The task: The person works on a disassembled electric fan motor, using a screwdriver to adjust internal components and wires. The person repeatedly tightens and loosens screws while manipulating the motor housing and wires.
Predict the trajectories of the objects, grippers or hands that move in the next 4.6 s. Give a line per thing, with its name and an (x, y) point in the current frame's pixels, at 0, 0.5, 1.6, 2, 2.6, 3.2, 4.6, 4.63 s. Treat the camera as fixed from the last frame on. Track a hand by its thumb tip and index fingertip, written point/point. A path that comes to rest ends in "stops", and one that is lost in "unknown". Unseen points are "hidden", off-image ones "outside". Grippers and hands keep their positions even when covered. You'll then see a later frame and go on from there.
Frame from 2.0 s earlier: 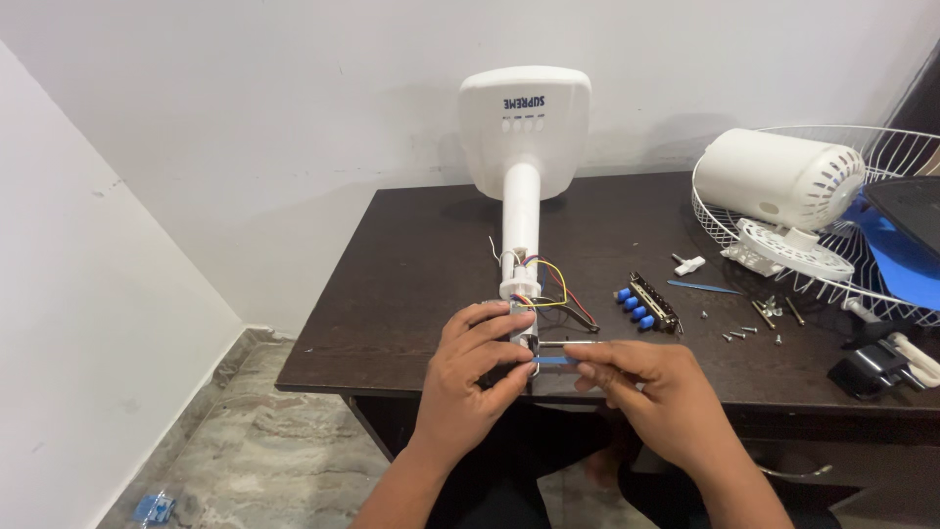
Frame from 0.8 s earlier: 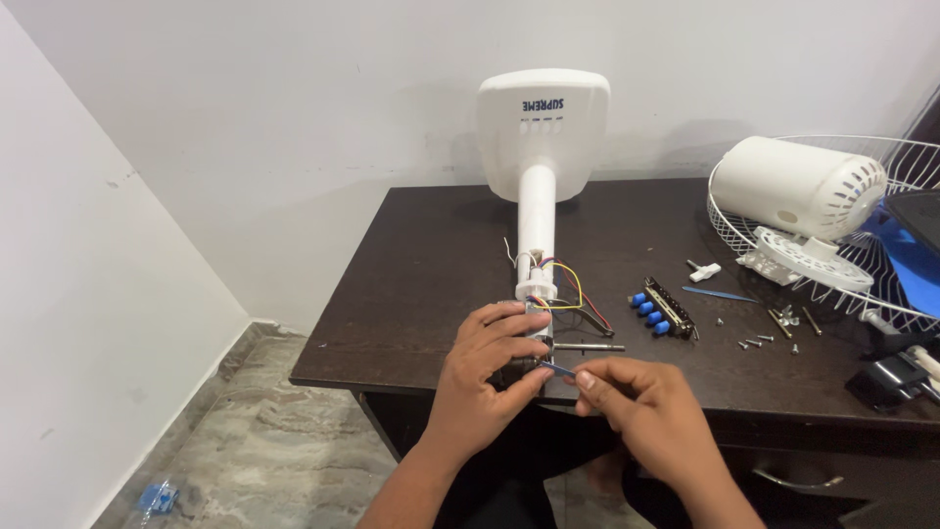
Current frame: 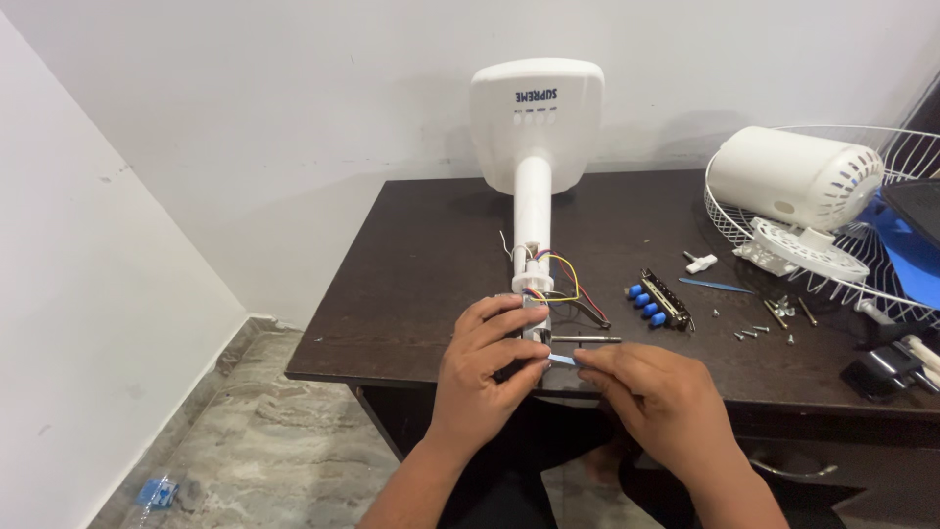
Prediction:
right hand: (585, 379)/(583, 353) (589, 363)/(576, 361) (582, 367)/(574, 366) (572, 359)/(559, 374) (585, 374)/(581, 371) (578, 357)/(565, 369) (570, 358)/(571, 349) (569, 363)/(572, 350)

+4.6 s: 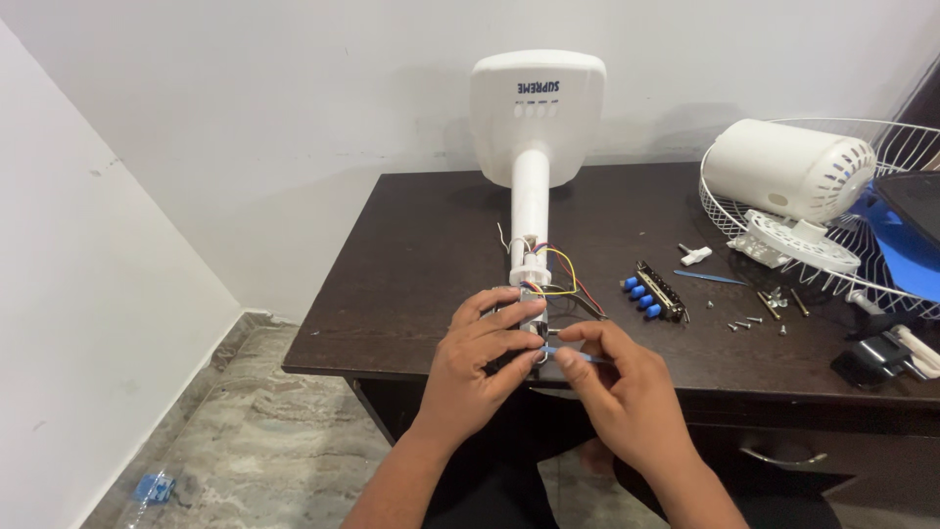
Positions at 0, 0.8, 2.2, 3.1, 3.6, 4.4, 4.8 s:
thin blue screwdriver tool: (573, 354) (566, 353) (581, 355) (570, 352) (566, 350) (558, 350) (555, 361)
left hand: (538, 358)/(539, 347) (542, 363)/(542, 349) (541, 361)/(541, 348) (541, 359)/(541, 348) (543, 360)/(541, 350) (540, 361)/(545, 320) (544, 362)/(547, 321)
right hand: (564, 356)/(567, 343) (585, 358)/(586, 346) (568, 358)/(558, 345) (582, 360)/(576, 349) (580, 353)/(574, 346) (586, 363)/(568, 351) (566, 367)/(557, 378)

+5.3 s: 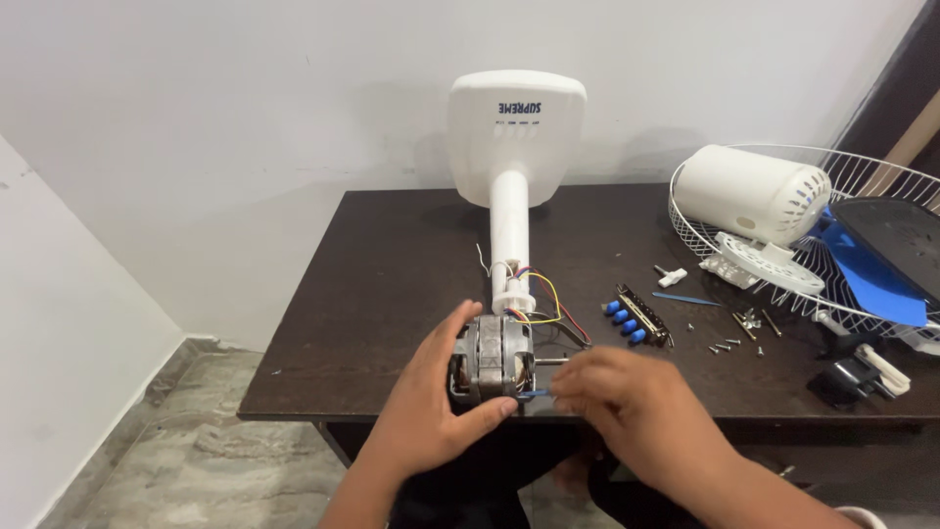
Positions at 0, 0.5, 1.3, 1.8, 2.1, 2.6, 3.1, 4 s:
thin blue screwdriver tool: (543, 394) (567, 358) (573, 384) (569, 382) (566, 383) (560, 382) (572, 374) (566, 376)
left hand: (506, 406)/(466, 305) (507, 402)/(483, 312) (511, 407)/(488, 315) stops
right hand: (567, 405)/(558, 389) (598, 377)/(585, 353) (577, 393)/(567, 383) (589, 387)/(575, 378) (582, 387)/(567, 379) (574, 386)/(561, 384) (574, 378)/(579, 366) (597, 369)/(576, 392)

